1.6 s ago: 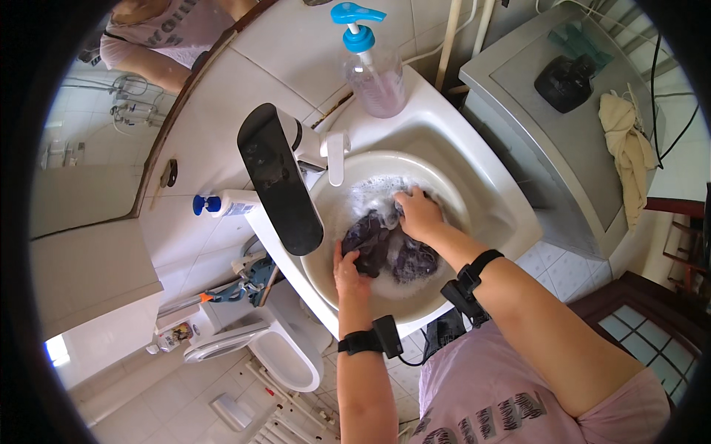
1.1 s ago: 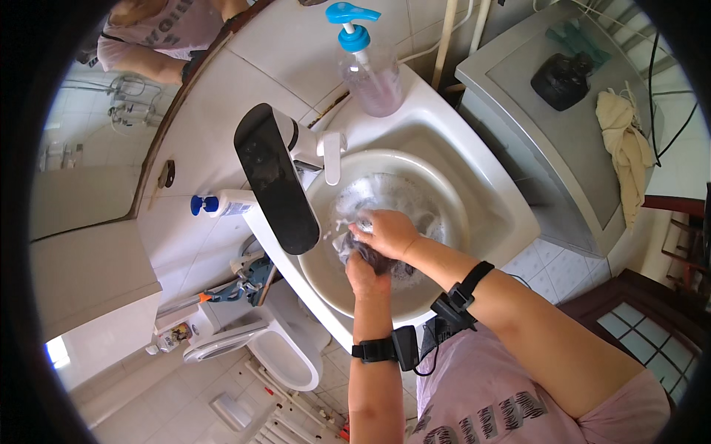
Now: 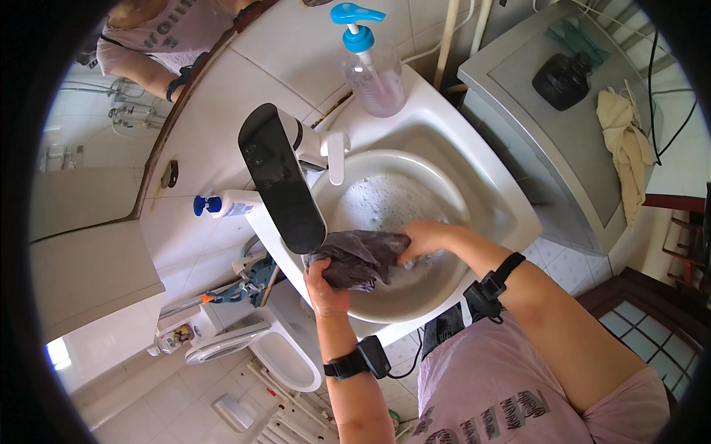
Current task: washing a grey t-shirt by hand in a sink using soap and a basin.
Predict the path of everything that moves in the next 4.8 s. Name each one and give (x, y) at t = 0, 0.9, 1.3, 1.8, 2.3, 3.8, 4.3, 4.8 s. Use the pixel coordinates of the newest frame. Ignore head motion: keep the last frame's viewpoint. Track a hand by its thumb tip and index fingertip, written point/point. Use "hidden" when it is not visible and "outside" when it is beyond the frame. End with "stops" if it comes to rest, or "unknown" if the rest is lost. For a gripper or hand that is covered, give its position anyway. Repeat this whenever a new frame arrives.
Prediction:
wet dark grey t-shirt: (358, 258) (369, 247) (368, 252) (396, 272) (382, 236) (360, 249) (380, 248) (371, 249)
left hand: (328, 262)/(326, 243) (352, 242)/(366, 230) (355, 245)/(366, 229) (363, 246)/(380, 237) (364, 247)/(355, 229) (353, 239)/(367, 227) (360, 234)/(372, 227) (344, 237)/(350, 230)
right hand: (404, 263)/(398, 243) (353, 253)/(358, 232) (357, 253)/(362, 241) (361, 228)/(371, 228) (396, 216)/(388, 199) (357, 245)/(359, 226) (371, 224)/(382, 220) (377, 206)/(385, 200)

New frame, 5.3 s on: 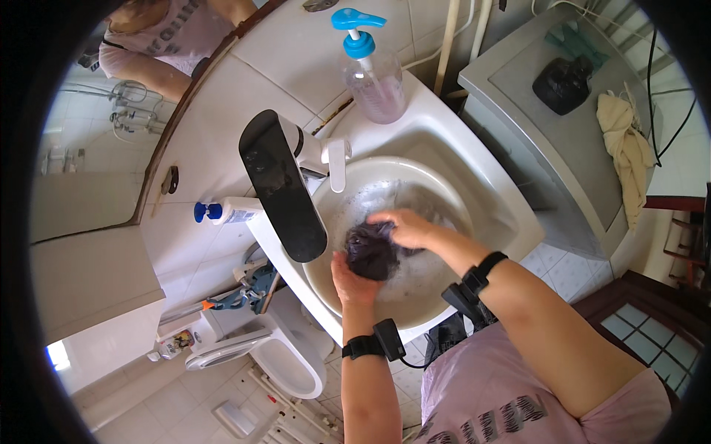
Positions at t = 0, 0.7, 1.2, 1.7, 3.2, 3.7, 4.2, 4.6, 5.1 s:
wet dark grey t-shirt: (371, 249) (355, 265) (371, 248) (353, 259) (381, 241) (381, 248) (375, 255) (375, 243) (357, 257)
left hand: (337, 251)/(358, 243) (354, 265)/(354, 257) (370, 268)/(344, 244) (347, 254)/(354, 242) (356, 253)/(343, 240) (337, 243)/(355, 238) (349, 240)/(357, 232) (344, 259)/(326, 247) (397, 275)/(369, 248)
right hand: (386, 238)/(374, 235) (345, 289)/(348, 277) (404, 256)/(395, 234) (354, 301)/(344, 288) (387, 219)/(392, 211) (388, 243)/(374, 233) (362, 230)/(374, 229) (400, 232)/(394, 225) (370, 257)/(348, 237)

